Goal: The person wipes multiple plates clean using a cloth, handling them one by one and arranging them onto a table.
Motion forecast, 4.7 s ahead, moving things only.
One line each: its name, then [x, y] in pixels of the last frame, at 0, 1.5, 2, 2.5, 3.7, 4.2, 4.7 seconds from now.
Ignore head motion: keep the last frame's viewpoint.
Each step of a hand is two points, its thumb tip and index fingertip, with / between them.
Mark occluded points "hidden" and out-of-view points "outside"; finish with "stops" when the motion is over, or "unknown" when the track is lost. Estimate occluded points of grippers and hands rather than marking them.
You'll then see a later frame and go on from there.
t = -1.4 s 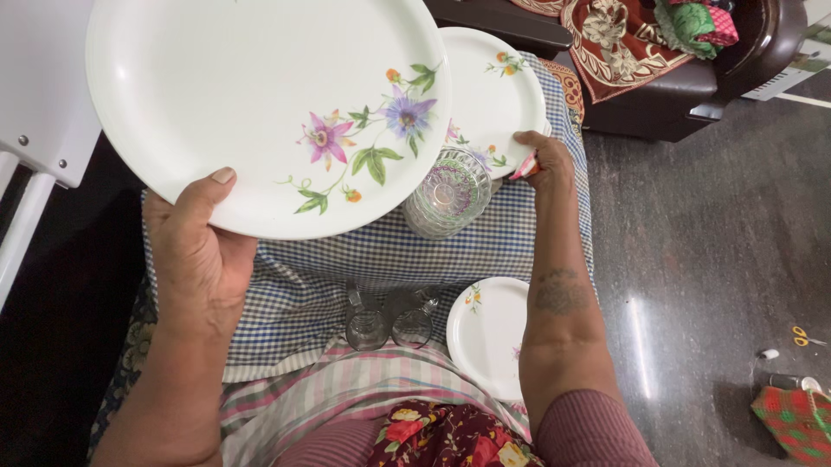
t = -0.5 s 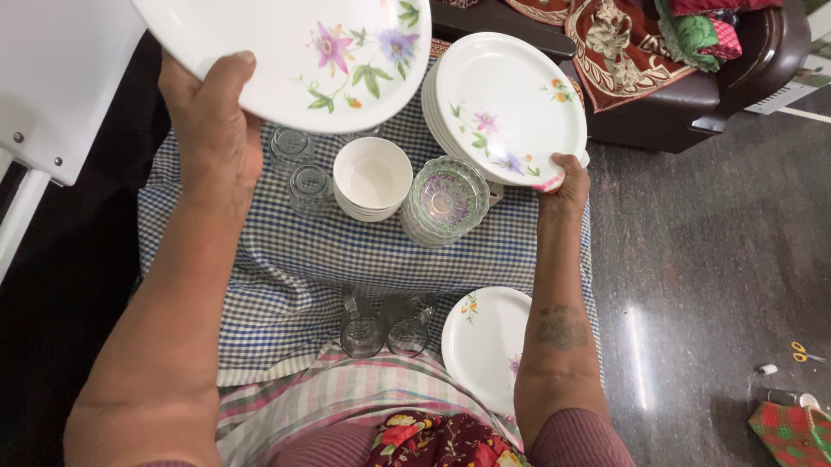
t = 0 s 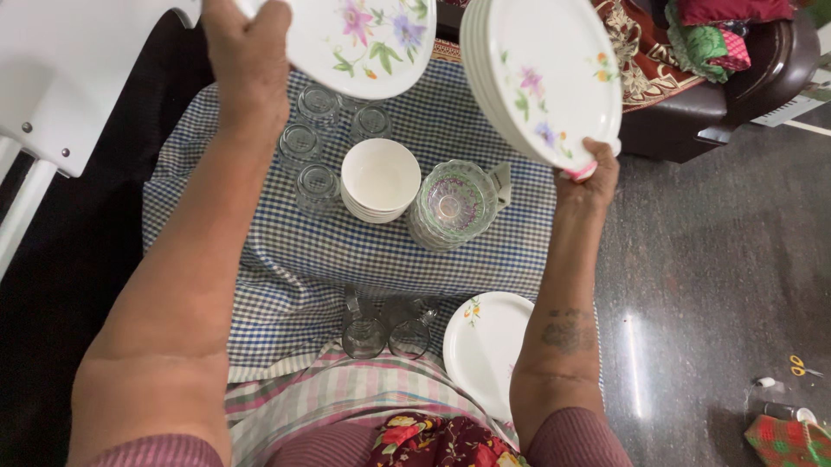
large white floral plate: [331, 13] [482, 110] [431, 124] stops
large white floral plate: [552, 71] [618, 60] [606, 89] [200, 271] [230, 314] [190, 309] [148, 252]
stack of white floral plates: [480, 75] [535, 71] [488, 105] hidden hidden hidden hidden
white and pink cloth: [583, 170] [636, 167] [644, 217] [383, 345] [324, 275] [319, 282] [137, 186]
left hand: [285, 14]/[268, 1] [428, 98]/[421, 87] [405, 48]/[418, 54] [70, 341]/[27, 250] [162, 350]/[134, 325] [101, 350]/[87, 342] [13, 365]/[46, 284]
right hand: [584, 142]/[595, 132] [646, 131]/[653, 108] [647, 164]/[663, 123] [359, 281]/[361, 248] [312, 299]/[325, 274] [297, 287]/[293, 271] [158, 266]/[135, 207]

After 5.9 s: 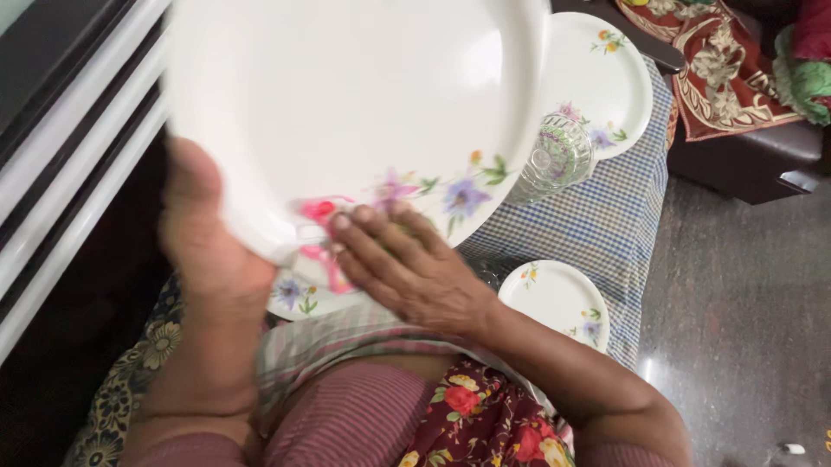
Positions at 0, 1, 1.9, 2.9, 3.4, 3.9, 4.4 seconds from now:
large white floral plate: [353, 91] [363, 113] [415, 139] [349, 125] [403, 151] [385, 164] [386, 146]
white and pink cloth: [327, 240] [300, 215] [583, 56] [336, 245] [406, 291] [385, 243] [315, 242]
left hand: [204, 159]/[260, 91] [234, 186]/[301, 142] [274, 225]/[350, 156] [238, 136]/[279, 98] [275, 181]/[343, 143] [254, 196]/[314, 156] [245, 210]/[306, 162]
right hand: [358, 266]/[346, 223] [336, 268]/[316, 225] [515, 130]/[553, 63] [363, 287]/[361, 244] [398, 88]/[432, 22] [378, 270]/[397, 198] [344, 296]/[325, 236]

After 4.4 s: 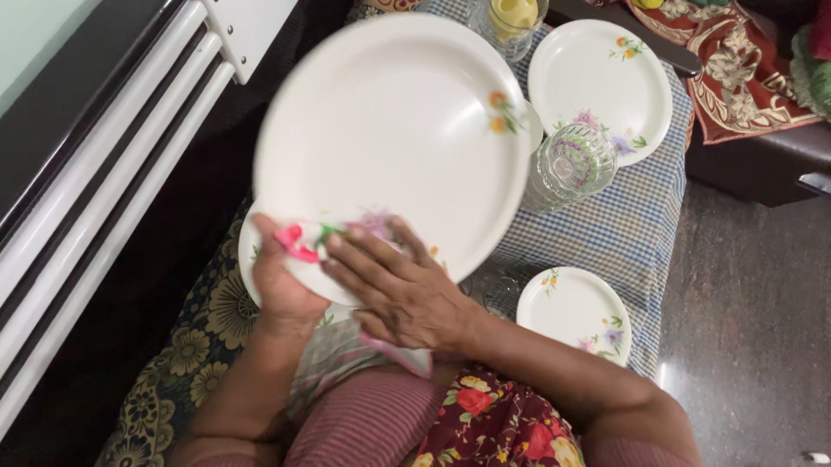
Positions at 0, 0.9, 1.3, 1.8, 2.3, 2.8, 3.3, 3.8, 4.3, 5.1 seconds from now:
large white floral plate: [392, 158] [533, 118] [754, 56] [685, 61] [659, 74] [648, 84] stops
large white floral plate: [252, 253] [252, 253] [252, 253] [252, 253] [346, 247] [347, 243] [344, 244] [343, 244] [339, 232] [461, 176]
white and pink cloth: [325, 253] [590, 178] [665, 157] [629, 166] [627, 169] [640, 183] [634, 174] [681, 153] [705, 179] [481, 157]
left hand: [258, 223]/[316, 175] [350, 175]/[369, 140] [248, 216]/[235, 199] [242, 265]/[206, 234] [242, 267]/[219, 234] [235, 259]/[216, 247] [230, 253]/[212, 248] [217, 247]/[206, 244] [212, 242]/[210, 232] [248, 236]/[276, 179]

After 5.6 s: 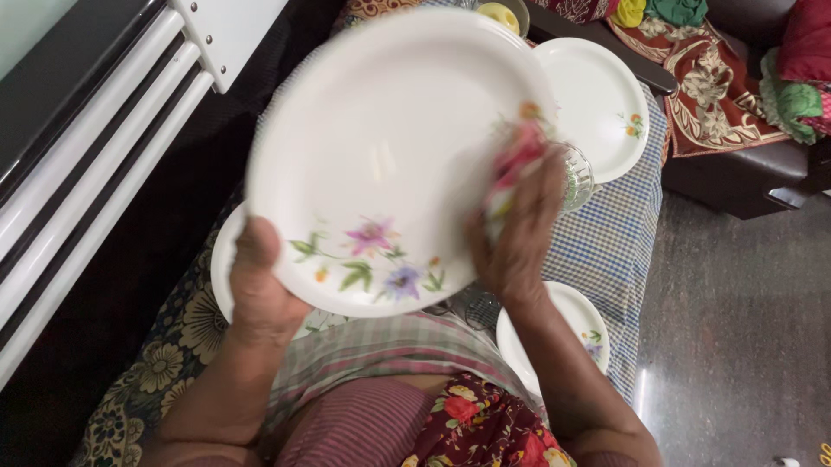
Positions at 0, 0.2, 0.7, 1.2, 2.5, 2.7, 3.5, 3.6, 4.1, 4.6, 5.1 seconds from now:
large white floral plate: [400, 162] [468, 197] [483, 192] [440, 152] [460, 247] [446, 238] [460, 214] [458, 196] [429, 245] [427, 202] [454, 205]
large white floral plate: [231, 266] [231, 266] [231, 266] [231, 266] [248, 277] [243, 291] stops
stack of white floral plates: hidden hidden hidden hidden [308, 269] [302, 277] [353, 282] stops
white and pink cloth: [517, 166] [511, 120] [594, 166] [526, 182] [601, 266] [583, 249] [403, 174] [388, 230] [455, 171] [523, 132] [518, 223]
left hand: [263, 235]/[318, 173] [356, 240]/[387, 197] [341, 243]/[385, 198] [293, 240]/[350, 173] [283, 231]/[239, 221] [285, 249]/[245, 237] [359, 226]/[398, 216] [346, 220]/[387, 207] [326, 274]/[362, 255] [302, 269]/[348, 228] [322, 256]/[373, 221]
right hand: [471, 207]/[510, 163] [468, 165]/[513, 113] [546, 184]/[579, 140] [489, 223]/[499, 180] [550, 274]/[553, 250] [530, 259]/[536, 239] [393, 238]/[401, 194] [382, 287]/[377, 253] [431, 233]/[437, 199] [496, 188]/[515, 145] [496, 245]/[505, 212]

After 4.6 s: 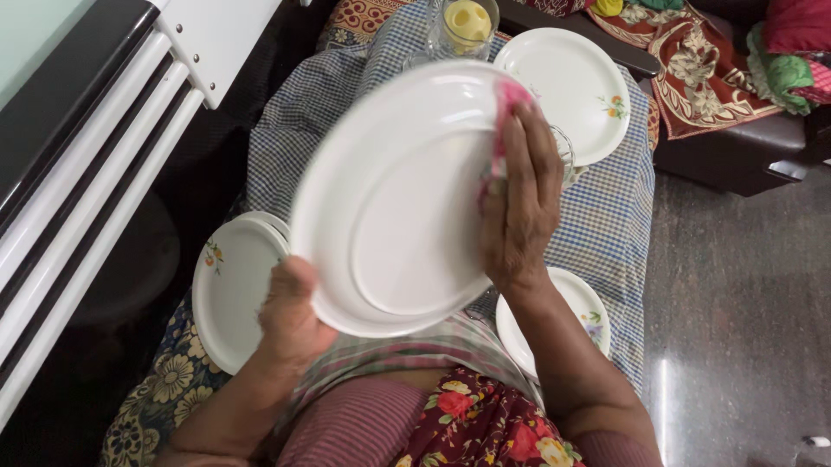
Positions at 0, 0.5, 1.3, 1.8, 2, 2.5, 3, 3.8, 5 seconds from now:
large white floral plate: [418, 198] [447, 200] [510, 251] [505, 240] [503, 236] [425, 162] [683, 271] [643, 91] [573, 98]
white and pink cloth: [506, 123] [510, 214] [569, 189] [625, 173] [447, 220] [533, 265] [820, 86] [636, 187] [690, 161]
left hand: [297, 269]/[341, 227] [317, 256]/[366, 220] [384, 288]/[422, 263] [376, 298]/[418, 261] [375, 280]/[417, 262] [270, 242]/[337, 187] [497, 375]/[545, 374] [350, 235]/[356, 199] [229, 311]/[190, 294]
right hand: [484, 180]/[499, 136] [490, 237]/[496, 204] [531, 253]/[550, 219] [578, 230]/[607, 182] [433, 279]/[439, 248] [524, 279]/[521, 275] [717, 178]/[737, 150] [697, 129]/[702, 124] [681, 151]/[680, 161]

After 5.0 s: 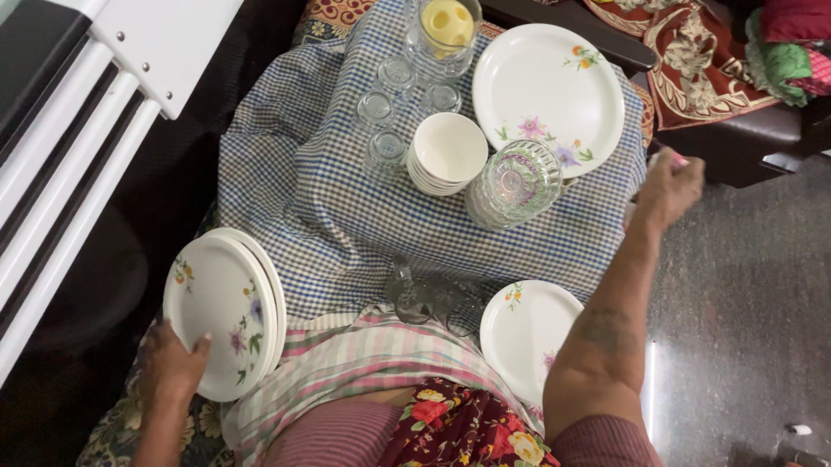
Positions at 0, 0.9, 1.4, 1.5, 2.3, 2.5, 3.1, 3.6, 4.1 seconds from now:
large white floral plate: [216, 319] [215, 313] [245, 302] [259, 297] [319, 289] [329, 286] [324, 274] [305, 265] [330, 255]
stack of white floral plates: [275, 301] [272, 292] hidden hidden hidden hidden [308, 348] stops
white and pink cloth: [675, 162] [324, 267] [365, 268] [384, 272] [409, 265] [413, 266] [428, 266] [443, 179] [387, 254]
left hand: [211, 333]/[170, 316] [205, 345]/[201, 331] [226, 329]/[196, 306] [235, 316]/[207, 290] [261, 283]/[240, 250] [262, 284]/[239, 253] [246, 268]/[236, 262] [203, 262]/[239, 211] [232, 267]/[286, 212]
right hand: [666, 152]/[666, 162] [303, 284]/[320, 255] [348, 285]/[347, 262] [366, 284]/[367, 261] [393, 272]/[408, 237] [398, 263]/[410, 240] [402, 246]/[400, 241] [407, 179]/[450, 150] [407, 269]/[382, 249]

